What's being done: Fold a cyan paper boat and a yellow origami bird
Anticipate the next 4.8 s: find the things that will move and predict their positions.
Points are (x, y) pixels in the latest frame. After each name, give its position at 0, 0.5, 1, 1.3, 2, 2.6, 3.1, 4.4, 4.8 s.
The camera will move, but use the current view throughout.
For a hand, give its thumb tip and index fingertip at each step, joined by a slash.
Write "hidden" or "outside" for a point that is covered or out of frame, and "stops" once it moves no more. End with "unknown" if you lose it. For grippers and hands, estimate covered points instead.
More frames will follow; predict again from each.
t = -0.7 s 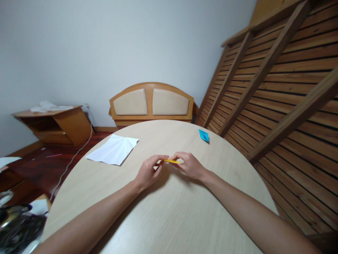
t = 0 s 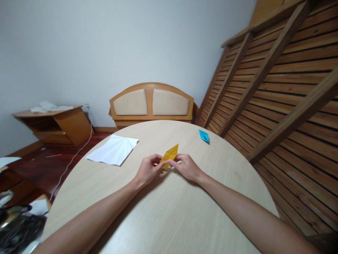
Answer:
yellow origami paper: (170, 156) (168, 157) (173, 160) (170, 167) (169, 166) (170, 167) (169, 165) (168, 164) (168, 161)
left hand: (168, 162)/(166, 162) (168, 163)/(164, 160) (172, 164)/(164, 161) (173, 167)/(168, 164) (172, 167)/(169, 166) (169, 164)/(166, 166) (168, 161)/(168, 163) (166, 158)/(166, 155) (167, 159)/(166, 154)
right hand: (167, 161)/(165, 163) (173, 151)/(172, 156) (165, 163)/(165, 162) (168, 161)/(166, 159) (170, 162)/(166, 149) (172, 163)/(164, 161) (174, 161)/(165, 159) (170, 158)/(167, 153) (170, 158)/(168, 155)

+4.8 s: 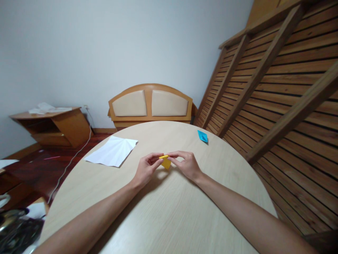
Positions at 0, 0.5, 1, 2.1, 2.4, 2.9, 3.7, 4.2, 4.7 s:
yellow origami paper: (166, 162) (167, 165) (169, 164) (168, 163) (170, 166) (168, 154) (168, 154) (167, 156) (168, 158)
left hand: (165, 159)/(164, 155) (165, 159)/(165, 159) (167, 162)/(166, 163) (164, 159)/(163, 160) (167, 163)/(164, 167) (163, 156)/(159, 160) (169, 163)/(166, 168) stops
right hand: (168, 158)/(166, 156) (167, 159)/(166, 158) (167, 160)/(167, 157) (168, 159)/(165, 157) (169, 162)/(165, 160) (164, 164)/(173, 140) (167, 164)/(167, 160) (167, 166)/(167, 164) (167, 163)/(172, 168)

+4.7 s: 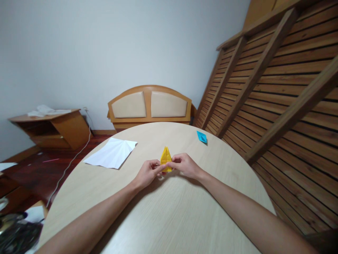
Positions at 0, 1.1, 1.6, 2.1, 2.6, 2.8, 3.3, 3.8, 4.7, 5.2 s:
yellow origami paper: (166, 159) (170, 168) (166, 158) (168, 164) (160, 153) (161, 153) (158, 152) (159, 151) (163, 151) (163, 154)
left hand: (169, 165)/(165, 170) (171, 172)/(167, 177) (168, 166)/(164, 171) (170, 171)/(165, 175) (163, 160)/(162, 164) (163, 162)/(165, 163) (162, 162)/(164, 161) (162, 161)/(163, 159) (160, 159)/(162, 159) (162, 161)/(160, 160)
right hand: (166, 164)/(170, 169) (168, 158)/(167, 162) (166, 170)/(162, 162) (169, 157)/(168, 157) (163, 163)/(164, 163) (165, 160)/(165, 161) (163, 162)/(163, 158) (161, 164)/(162, 157) (165, 159)/(164, 158) (163, 162)/(163, 162)

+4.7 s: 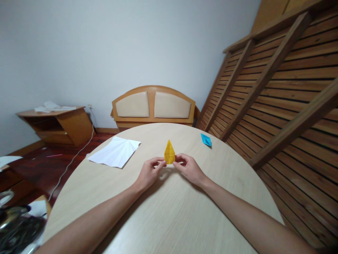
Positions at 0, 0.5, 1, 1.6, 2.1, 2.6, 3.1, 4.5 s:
yellow origami paper: (170, 153) (170, 156) (170, 161) stops
left hand: (167, 161)/(169, 161) (169, 164)/(167, 163) (170, 166)/(168, 170) (171, 166)/(168, 171) (169, 163)/(169, 166) (169, 164)/(165, 160) (167, 164)/(167, 164) (169, 165)/(167, 159)
right hand: (172, 162)/(171, 160) (170, 165)/(170, 165) (170, 169)/(170, 169) (171, 165)/(170, 166) (172, 166)/(173, 157) (173, 164)/(175, 159) (175, 162)/(172, 162) (173, 164)/(174, 156)

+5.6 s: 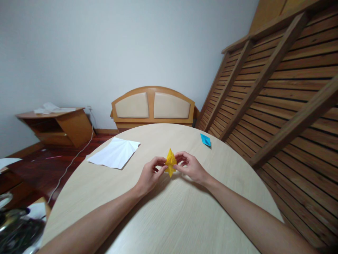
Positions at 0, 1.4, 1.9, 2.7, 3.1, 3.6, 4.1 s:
yellow origami paper: (171, 162) (171, 166) (172, 167) (170, 167) (170, 170) (171, 172) (173, 173)
left hand: (167, 166)/(167, 162) (166, 168)/(170, 167) (166, 167)/(169, 166) (168, 165)/(169, 166) (168, 164)/(168, 166) (168, 166)/(169, 167) (169, 167)/(170, 169)
right hand: (172, 165)/(172, 159) (172, 167)/(171, 167) (174, 166)/(173, 167) (173, 164)/(171, 166) (172, 165)/(171, 166) (174, 164)/(170, 161) (174, 162)/(172, 161)

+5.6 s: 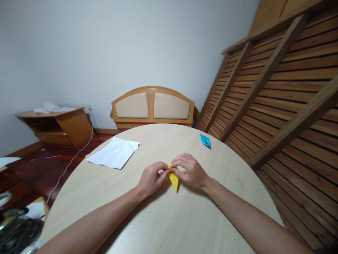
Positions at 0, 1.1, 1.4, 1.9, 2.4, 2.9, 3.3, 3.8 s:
right hand: (173, 169)/(171, 169) (171, 167)/(170, 162) (175, 164)/(171, 165) (174, 166)/(170, 164) (174, 170)/(168, 168) (176, 168)/(174, 170) stops

